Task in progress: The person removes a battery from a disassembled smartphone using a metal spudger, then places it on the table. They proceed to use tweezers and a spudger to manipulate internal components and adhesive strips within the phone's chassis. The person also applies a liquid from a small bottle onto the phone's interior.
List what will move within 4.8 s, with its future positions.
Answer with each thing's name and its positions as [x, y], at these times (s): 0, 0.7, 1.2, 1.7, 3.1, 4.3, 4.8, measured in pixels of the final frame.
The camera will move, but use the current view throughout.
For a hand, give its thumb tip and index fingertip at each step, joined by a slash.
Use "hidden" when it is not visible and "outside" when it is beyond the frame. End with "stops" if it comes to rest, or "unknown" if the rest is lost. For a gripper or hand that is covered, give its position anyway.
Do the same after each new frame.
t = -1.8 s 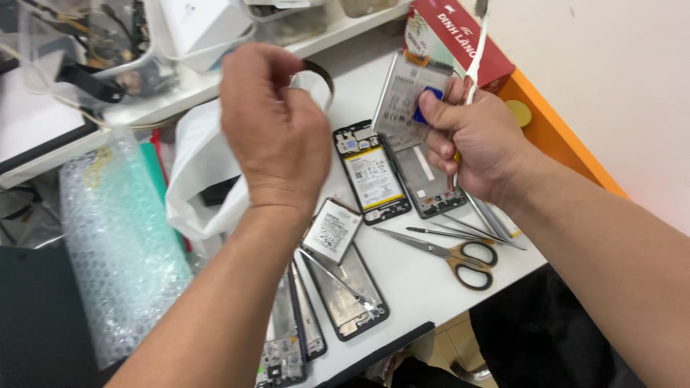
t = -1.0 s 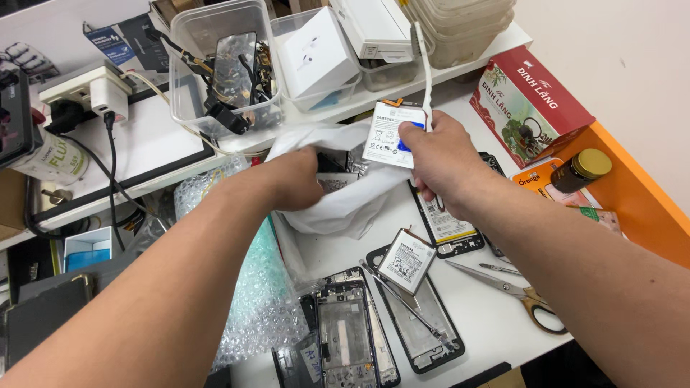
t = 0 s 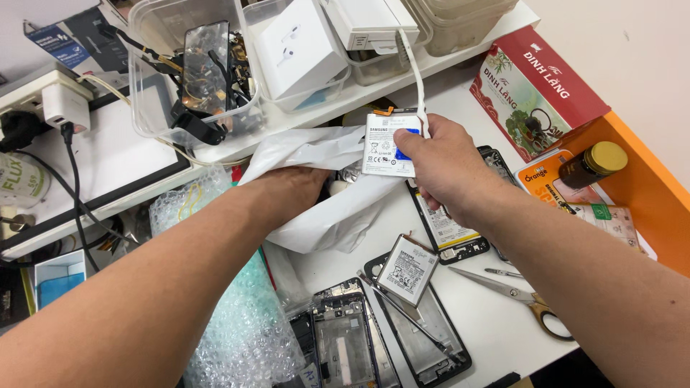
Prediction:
white plastic bag: [318, 194] [327, 199] [326, 194] [328, 203] [334, 212] [354, 206] [354, 206]
Samsung battery with blue tab: [391, 144] [390, 143] [392, 168] [408, 154] [387, 164] hidden hidden
white toothbrush: [422, 112] [419, 111] [414, 132] [447, 114] [401, 128] [534, 220] [522, 214]
large white Samsung battery: hidden hidden hidden hidden [338, 184] [453, 211] [460, 204]
left hand: [322, 185]/[334, 162] [324, 198]/[327, 171] [319, 234]/[322, 242] [300, 283]/[304, 280] [310, 186]/[304, 173] [440, 203]/[429, 201] [446, 199]/[438, 194]
right hand: [400, 133]/[400, 145] [394, 131]/[389, 140] [403, 154]/[406, 160] [416, 138]/[414, 145] [392, 161]/[396, 156] [533, 252]/[520, 251] [517, 242]/[509, 237]

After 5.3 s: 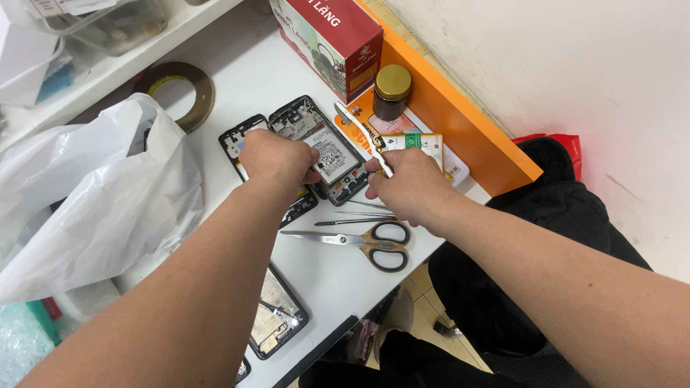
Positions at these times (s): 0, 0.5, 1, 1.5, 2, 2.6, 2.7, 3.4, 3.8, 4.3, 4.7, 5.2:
white plastic bag: [102, 199] [102, 199] [102, 199] [102, 199] [102, 199] [102, 199] [102, 199] [102, 199] [160, 169] [129, 162] [93, 191] [93, 191]
white toothbrush: [373, 149] [373, 149] [371, 152] [378, 145] [391, 155] [400, 163] [396, 162] [339, 147] [342, 157] [374, 161] [366, 150] [348, 147]
phone chassis with white strip: [319, 149] [319, 149] [318, 150] [318, 151] [324, 152] [312, 140] [309, 141] [260, 199] [261, 205] [301, 197] [296, 192] [275, 191]
large white Samsung battery: [327, 156] [327, 164] [330, 162] [324, 161] [326, 159] [313, 139] [312, 142] [308, 173] [312, 180] [343, 184] [334, 175] [317, 173]
small white Samsung battery: [228, 241] [228, 241] [228, 241] [228, 241] [228, 241] [228, 241] [228, 241] [228, 241] [228, 241] [228, 241] [231, 238] [95, 136]
left hand: [314, 154]/[301, 152] [313, 179]/[301, 188] [312, 175]/[312, 184] [330, 167]/[297, 176] [345, 162]/[322, 179] [326, 140]/[278, 158] [315, 141]/[302, 155] [155, 215]/[15, 192] [190, 192]/[189, 170] [154, 167]/[116, 149] [261, 248]/[222, 228] [107, 121]/[92, 122]
right hand: [372, 180]/[369, 172] [372, 182]/[369, 174] [371, 182]/[365, 172] [378, 177]/[372, 170] [391, 194]/[383, 187] [397, 206]/[388, 195] [396, 206]/[386, 193] [307, 176]/[316, 184] [310, 186]/[318, 191] [342, 190]/[350, 194] [335, 178]/[341, 184] [315, 180]/[316, 172]

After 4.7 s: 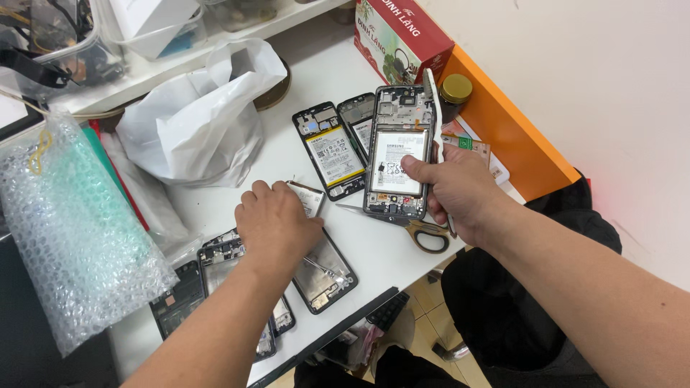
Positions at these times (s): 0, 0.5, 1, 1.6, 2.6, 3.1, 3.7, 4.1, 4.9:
white plastic bag: [199, 124] [199, 124] [199, 124] [199, 124] [199, 124] [199, 124] [219, 132] stops
white toothbrush: [439, 140] [427, 134] [434, 134] [511, 162] [512, 140] [422, 131] [423, 133] [411, 133] [367, 111]
phone chassis with white strip: [400, 153] [389, 145] [397, 146] [472, 169] [467, 144] [382, 142] [385, 149] [373, 154] [260, 198]
large white Samsung battery: [399, 163] [388, 157] [395, 157] [470, 179] [464, 155] [379, 153] [383, 159] [373, 164] [269, 207]
small white Samsung battery: [304, 202] [242, 79] [236, 84] [229, 91] stops
yellow-edged battery with green sticker: [467, 149] [467, 149] [467, 149] [443, 154] [404, 113] [179, 80] [243, 106] stops
left hand: [314, 222]/[280, 199] [230, 76]/[216, 76] [204, 71]/[188, 44] [426, 184]/[429, 136] [355, 104]/[333, 85] [172, 91]/[149, 77] [208, 157]/[180, 158] [123, 108]/[93, 102] [243, 180]/[285, 161]
right hand: [406, 161]/[408, 169] [393, 158]/[391, 153] [402, 158]/[404, 163] [480, 180]/[476, 185] [475, 155]/[469, 161] [388, 153]/[392, 158] [389, 158]/[394, 164] [382, 162]/[388, 170] [384, 151]/[365, 143]

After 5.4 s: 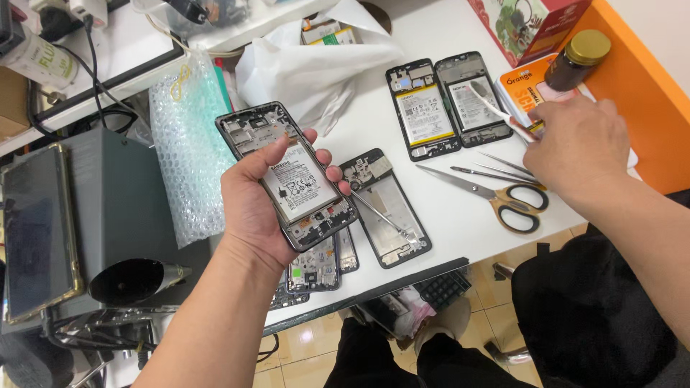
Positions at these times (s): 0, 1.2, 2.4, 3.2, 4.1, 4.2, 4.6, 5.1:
white toothbrush: [512, 122] hidden hidden hidden hidden hidden [487, 118] hidden
phone chassis with white strip: [287, 176] [332, 162] [350, 173] [361, 167] [362, 157] [356, 149] [359, 135] [356, 125]
large white Samsung battery: [294, 183] [311, 187] [332, 191] [346, 177] [354, 160] [348, 153] [365, 142] [387, 120]
metal spudger: [383, 219] [388, 40] [354, 53] [382, 21] [438, 59] [443, 70] [396, 86] [424, 82]
left hand: [283, 142]/[310, 135] [239, 103]/[364, 117] [295, 83]/[390, 123] [324, 63]/[403, 108] [324, 84]/[394, 125] [316, 77]/[387, 119] [350, 62]/[392, 117] [361, 64]/[392, 115]
right hand: [540, 146]/[536, 119] [395, 47]/[381, 46] [351, 80]/[351, 98] [372, 66]/[370, 63] [436, 60]/[428, 68] [427, 83]/[421, 86] [361, 140]/[379, 135] [398, 114]/[398, 114]

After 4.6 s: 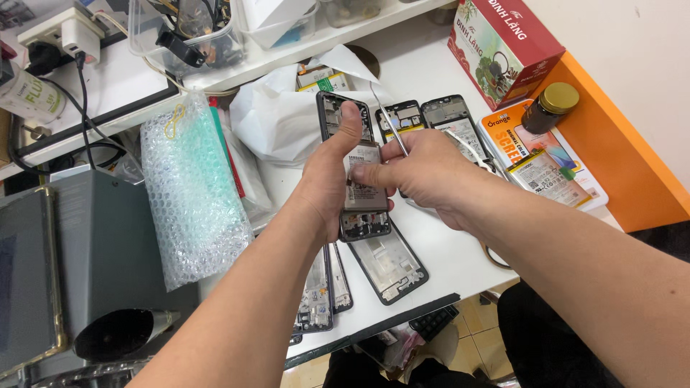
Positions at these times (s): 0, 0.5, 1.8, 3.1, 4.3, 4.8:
white toothbrush: [472, 151] hidden [480, 154] [459, 96] [492, 152] [484, 166]
phone chassis with white strip: [354, 167] [350, 157] [355, 167] [307, 153] [300, 187] [270, 194]
large white Samsung battery: [365, 178] [383, 158] [405, 212] stops
metal spudger: [392, 127] [418, 123] [439, 188] [439, 188] [439, 188] [458, 165]
left hand: [345, 101]/[383, 149] [355, 102]/[383, 147] [287, 127]/[381, 122] [258, 101]/[336, 107] [236, 154]/[314, 141] [202, 165]/[283, 146]
right hand: [356, 171]/[371, 165] [389, 147]/[389, 146] [495, 181]/[511, 173] [494, 121]/[495, 120] [488, 188]/[490, 183] [495, 172]/[507, 174]

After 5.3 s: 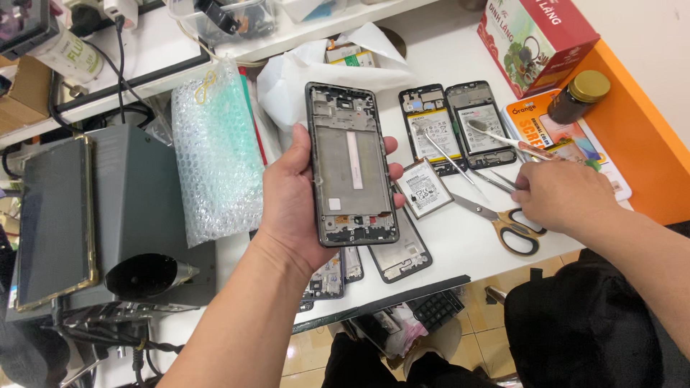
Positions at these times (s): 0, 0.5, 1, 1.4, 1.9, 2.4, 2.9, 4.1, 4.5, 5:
phone chassis with white strip: [351, 165] [379, 123] [357, 93] [329, 77] [329, 80] [349, 91] [333, 127] [302, 202] [169, 323] outside
metal tweezers: [509, 183] hidden [349, 70] [328, 76] [332, 79] [346, 25] outside [371, 132] [233, 213] outside
left hand: [293, 126]/[368, 123] [325, 73]/[410, 63] [306, 56]/[367, 43] [282, 49]/[343, 22] [283, 59]/[343, 32] [298, 59]/[361, 41] [291, 64]/[369, 79] [256, 144]/[336, 142] [28, 303]/[187, 214] outside
right hand: [518, 197]/[526, 190] [481, 77]/[477, 75] [370, 128]/[389, 115] [357, 124]/[373, 124] [364, 120]/[382, 123] [388, 90]/[403, 106] [433, 99]/[447, 114] [359, 140]/[356, 143] [233, 205]/[231, 228] outside

